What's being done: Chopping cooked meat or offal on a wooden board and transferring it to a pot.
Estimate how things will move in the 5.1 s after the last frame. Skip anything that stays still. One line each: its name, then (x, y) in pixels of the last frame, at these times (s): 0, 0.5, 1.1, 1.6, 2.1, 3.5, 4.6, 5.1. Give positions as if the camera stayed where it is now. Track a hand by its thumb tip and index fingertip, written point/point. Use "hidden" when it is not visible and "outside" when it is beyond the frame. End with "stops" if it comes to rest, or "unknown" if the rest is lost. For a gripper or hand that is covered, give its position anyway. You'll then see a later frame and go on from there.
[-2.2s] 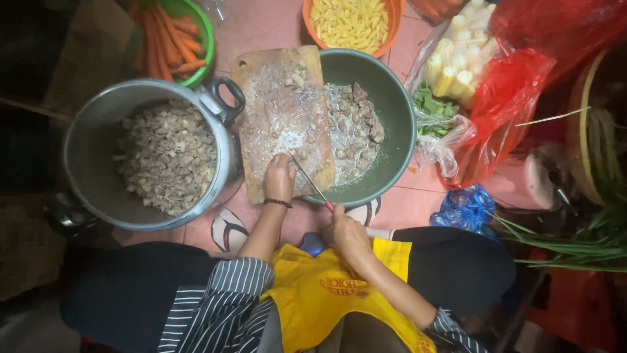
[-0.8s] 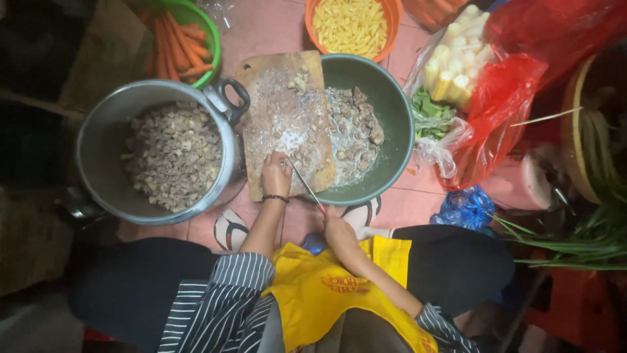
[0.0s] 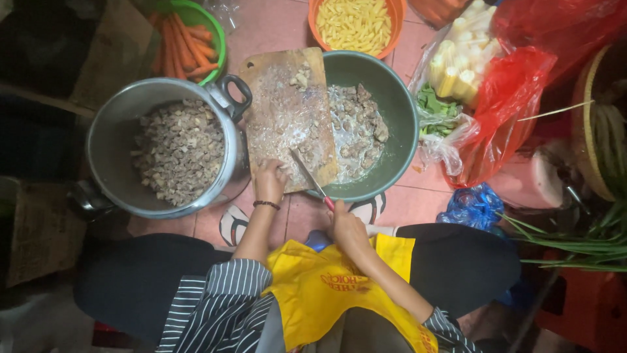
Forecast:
red-handled kitchen knife: (312, 180) (298, 181) (316, 173) (416, 154) (408, 147) (370, 161) (447, 99) (424, 99)
left hand: (286, 174)/(281, 165) (283, 169)/(280, 165) (288, 167)/(279, 152) (320, 145)/(318, 126) (311, 143)/(311, 135) (294, 153)/(299, 149) (359, 136)/(360, 142) (352, 133)/(333, 129)
right hand: (330, 214)/(338, 209) (324, 217)/(322, 213) (338, 202)/(335, 213) (415, 190)/(421, 190) (408, 185)/(414, 178) (386, 193)/(395, 192) (456, 142)/(465, 139) (438, 136)/(446, 135)

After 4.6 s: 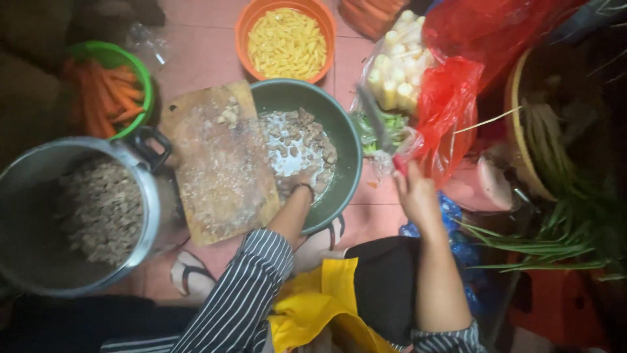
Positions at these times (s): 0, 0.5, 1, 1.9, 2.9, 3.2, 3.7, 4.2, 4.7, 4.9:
red-handled kitchen knife: (381, 130) (358, 133) (356, 132) (356, 138) (366, 140) (301, 167) (311, 170) (307, 199) (284, 224) (274, 215)
wooden cutting board: (219, 162) (219, 162) (219, 162) (219, 162) (219, 162) (219, 162) (242, 180) stops
handful of cooked meat chunks: hidden hidden hidden (307, 176) (255, 156) (249, 187) (262, 187) stops
left hand: (313, 161)/(318, 165) (306, 159)/(287, 157) (296, 137)/(277, 133) (318, 184)/(313, 175) (266, 178)/(261, 152) (260, 197)/(232, 167) (224, 212)/(222, 198) (250, 190)/(253, 186) (249, 201)/(249, 196) (248, 211)/(241, 206)
right hand: (396, 173)/(405, 168) (377, 170)/(385, 167) (376, 168)/(384, 167) (374, 171)/(383, 168) (364, 166)/(372, 167) (295, 205)/(302, 200) (301, 206)/(305, 202) (323, 234)/(325, 229) (304, 246)/(313, 242) (303, 254)/(311, 249)

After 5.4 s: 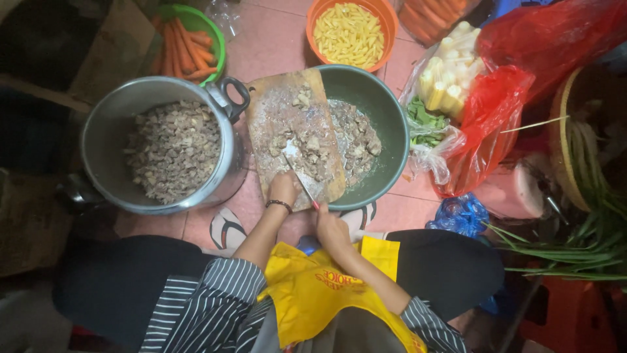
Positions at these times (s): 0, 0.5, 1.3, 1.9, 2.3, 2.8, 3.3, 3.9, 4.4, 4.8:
red-handled kitchen knife: (301, 182) (310, 191) (316, 181) (306, 186) (305, 186) (377, 172) (381, 165) (324, 175) (304, 192) (303, 192)
left hand: (296, 183)/(294, 177) (288, 178)/(287, 170) (295, 172)/(287, 162) (287, 171)/(286, 167) (286, 171)/(284, 166) (296, 173)/(298, 166) (297, 109)/(296, 104) (280, 171)/(283, 166) (288, 182)/(285, 167) (292, 180)/(285, 171)
right hand: (322, 216)/(325, 209) (323, 228)/(330, 225) (333, 224)/(339, 220) (326, 223)/(333, 213) (326, 222)/(330, 212) (387, 210)/(392, 207) (393, 202)/(400, 201) (352, 207)/(351, 200) (324, 232)/(329, 225) (322, 230)/(325, 220)

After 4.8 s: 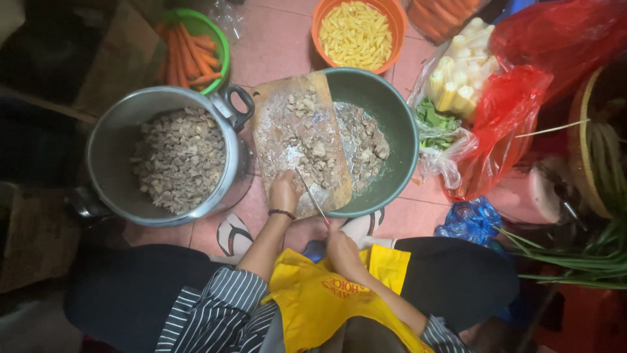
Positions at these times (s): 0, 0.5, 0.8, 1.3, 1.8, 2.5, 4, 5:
red-handled kitchen knife: (312, 198) (314, 198) (312, 195) (302, 186) (310, 194) (336, 185) (307, 193) (345, 181)
left hand: (301, 186)/(293, 177) (297, 182)/(293, 175) (296, 185)/(292, 175) (291, 181)/(290, 178) (293, 180)/(292, 176) (294, 186)/(303, 178) (294, 182)/(292, 179) (303, 170)/(308, 159)
right hand: (331, 237)/(335, 226) (335, 233)/(334, 230) (331, 226)/(334, 223) (318, 218)/(320, 215) (330, 227)/(331, 223) (347, 221)/(354, 219) (327, 224)/(329, 225) (354, 215)/(362, 214)

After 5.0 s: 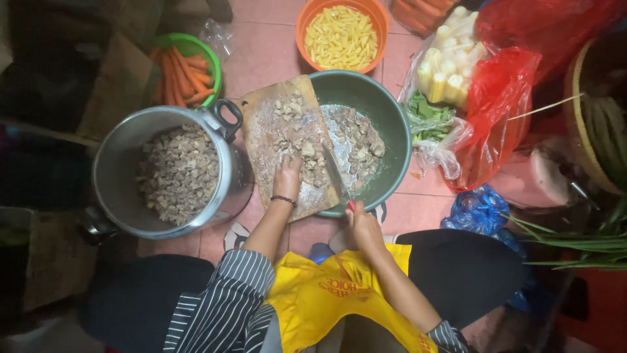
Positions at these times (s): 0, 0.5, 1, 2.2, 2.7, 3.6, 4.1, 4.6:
red-handled kitchen knife: (337, 178) (342, 178) (340, 180) (304, 194) (316, 180) (319, 203) (321, 198) (311, 194)
handful of chopped meat: (289, 157) (187, 151) hidden hidden hidden hidden hidden hidden
left hand: (295, 172)/(299, 161) (189, 150)/(188, 145) (183, 153)/(177, 141) (279, 181)/(281, 175) (289, 176)/(285, 162) (251, 169)/(253, 163) (285, 181)/(287, 170) (285, 183)/(284, 181)
right hand: (349, 212)/(357, 210) (352, 210)/(360, 208) (351, 211)/(359, 210) (338, 223)/(335, 213) (337, 216)/(340, 209) (349, 231)/(348, 223) (341, 230)/(350, 230) (339, 214)/(343, 211)

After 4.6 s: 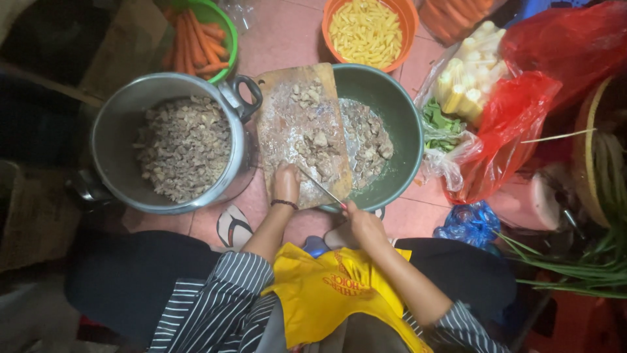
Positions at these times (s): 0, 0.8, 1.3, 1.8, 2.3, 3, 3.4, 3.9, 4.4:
red-handled kitchen knife: (322, 188) (336, 193) (310, 177) (331, 187) (334, 179) (346, 176) (346, 179) (322, 178) (309, 187)
handful of chopped meat: hidden (300, 169) (297, 164) (304, 151) (303, 162) (184, 143) hidden hidden hidden
left hand: (295, 172)/(295, 171) (297, 180)/(306, 177) (302, 173)/(303, 170) (313, 169)/(312, 155) (315, 177)/(313, 161) (215, 149)/(198, 128) (324, 144)/(328, 134) (299, 180)/(293, 168) (294, 175)/(291, 172)
right hand: (348, 212)/(352, 210) (353, 229)/(359, 226) (326, 210)/(329, 207) (343, 222)/(350, 220) (349, 216)/(355, 214) (355, 211)/(363, 210) (357, 218)/(365, 214) (345, 218)/(347, 216) (332, 225)/(335, 218)

